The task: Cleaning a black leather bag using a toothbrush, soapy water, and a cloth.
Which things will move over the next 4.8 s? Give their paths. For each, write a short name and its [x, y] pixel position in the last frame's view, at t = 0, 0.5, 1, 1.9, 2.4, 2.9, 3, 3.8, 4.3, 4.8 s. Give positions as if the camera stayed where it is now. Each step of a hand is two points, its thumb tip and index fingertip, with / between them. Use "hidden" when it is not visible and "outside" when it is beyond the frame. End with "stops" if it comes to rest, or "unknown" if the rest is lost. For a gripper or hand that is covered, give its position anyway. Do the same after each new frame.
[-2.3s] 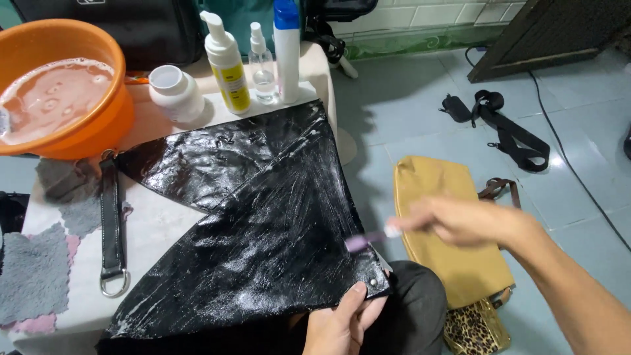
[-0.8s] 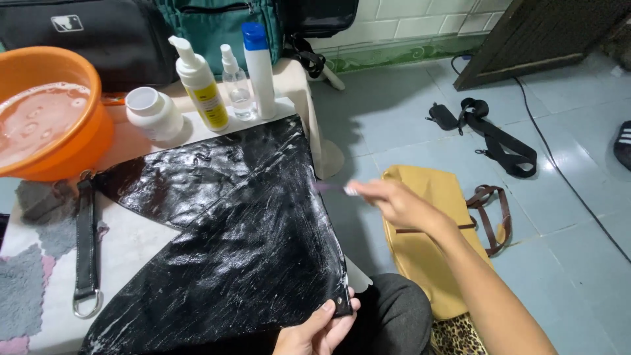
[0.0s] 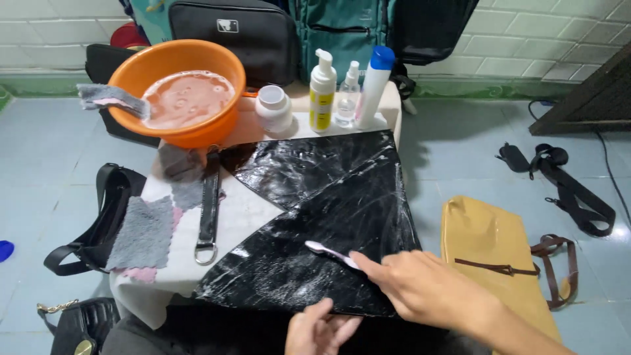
purple and white toothbrush: [340, 257] [325, 230] [324, 246] [338, 278] [413, 287] [430, 331] [417, 340] [359, 281] [386, 174] [386, 153]
glossy black leather bag: [320, 219] [320, 221] [321, 222] [329, 225] stops
left hand: [325, 307]/[340, 291] [230, 284]/[262, 276] [225, 286]/[249, 285] [242, 296]/[268, 287] [328, 296]/[363, 288] [362, 295]/[392, 307] [371, 297]/[393, 319] [345, 295]/[377, 298] [321, 294]/[343, 278] [304, 297]/[319, 281]
right hand: [383, 283]/[357, 255] [354, 268]/[340, 231] [344, 288]/[336, 249] [336, 335]/[333, 286] [405, 347]/[412, 305] outside/[446, 345] outside [391, 318]/[386, 279] [388, 203]/[387, 181] [386, 179]/[389, 169]

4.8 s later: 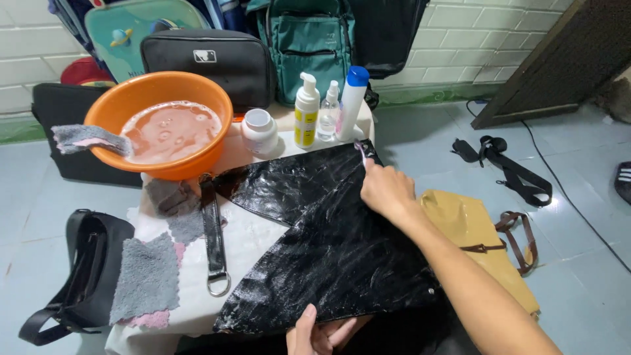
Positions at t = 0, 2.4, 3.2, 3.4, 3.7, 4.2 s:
purple and white toothbrush: [365, 160] [362, 185] [329, 225] [335, 197] [330, 192] [293, 213]
left hand: [310, 311]/[320, 292] [285, 315]/[297, 296] [261, 318]/[277, 302] [256, 319]/[268, 303] [255, 319]/[266, 304] [257, 326]/[252, 299]
right hand: [369, 184]/[369, 174] [378, 209]/[372, 195] [349, 257]/[340, 232] [354, 222]/[344, 201] [347, 212]/[337, 194] [315, 235]/[303, 220]

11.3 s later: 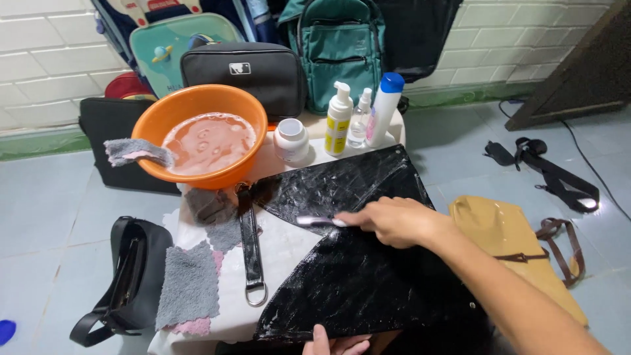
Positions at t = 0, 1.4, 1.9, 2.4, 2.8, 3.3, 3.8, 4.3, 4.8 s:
purple and white toothbrush: [329, 221] [358, 299] [358, 248] [393, 253] [381, 289] [415, 207] [387, 277] [420, 287] [440, 303]
glossy black leather bag: [360, 244] [356, 242] [356, 245] [357, 245] [358, 246] [344, 246] [343, 242] [347, 244] [354, 245]
left hand: [355, 337]/[343, 328] [317, 320]/[336, 306] [301, 328]/[326, 311] [316, 326]/[337, 310] [338, 320]/[357, 308] [329, 317]/[345, 303] [338, 315]/[358, 304] [355, 316]/[378, 304] [377, 314]/[397, 301]
right hand: [388, 227]/[343, 222] [399, 345]/[367, 298] [386, 302]/[374, 252] [424, 298]/[404, 257] [421, 337]/[388, 288] [438, 235]/[421, 205] [419, 317]/[397, 276] [455, 337]/[427, 293] outside/[451, 304]

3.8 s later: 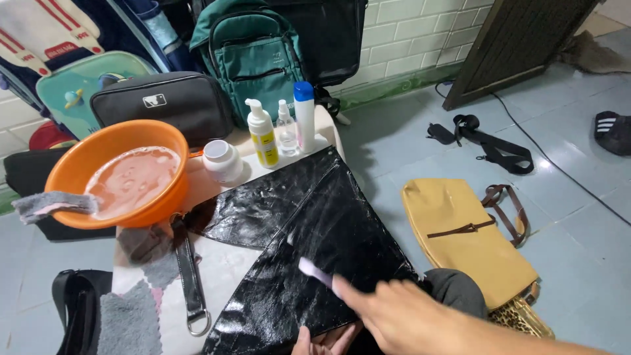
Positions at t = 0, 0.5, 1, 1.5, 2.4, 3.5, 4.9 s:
purple and white toothbrush: [328, 281] [365, 283] [390, 294] [374, 296] [312, 253] [403, 276] [371, 201]
left hand: [305, 326]/[325, 310] [316, 323]/[339, 306] [333, 318]/[355, 300] [340, 310]/[370, 299] [307, 338]/[325, 313] [337, 317]/[355, 295] [409, 293]/[408, 282]
right hand: [361, 314]/[338, 278] [401, 325]/[373, 287] [415, 341]/[399, 292] [395, 346]/[388, 308] [333, 276]/[330, 258] [423, 325]/[416, 284] [410, 208]/[388, 202]

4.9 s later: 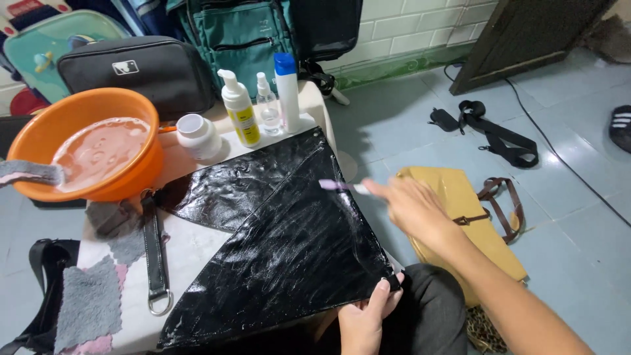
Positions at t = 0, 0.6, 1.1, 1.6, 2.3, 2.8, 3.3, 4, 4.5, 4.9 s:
purple and white toothbrush: [352, 187] [363, 245] [366, 194] [274, 206] [208, 150] [178, 124] [99, 128] [125, 124] [112, 129] [114, 159]
glossy black leather bag: [278, 235] [270, 238] [291, 235] [299, 210] stops
left hand: [383, 286]/[383, 274] [379, 291]/[377, 282] [385, 313]/[385, 298] [205, 282]/[225, 268] [137, 147]/[144, 139] [105, 139]/[118, 132] [106, 136]/[119, 134] [90, 140]/[93, 134] [74, 139]/[78, 130] [52, 146]/[60, 136]
right hand: [392, 197]/[370, 190] [399, 217]/[375, 217] [404, 203]/[400, 191] [290, 233]/[287, 229] [132, 147]/[147, 146] [146, 155]/[140, 147] [106, 125]/[120, 128] [133, 138]/[144, 136] [112, 126]/[134, 130] [116, 156]/[138, 155]

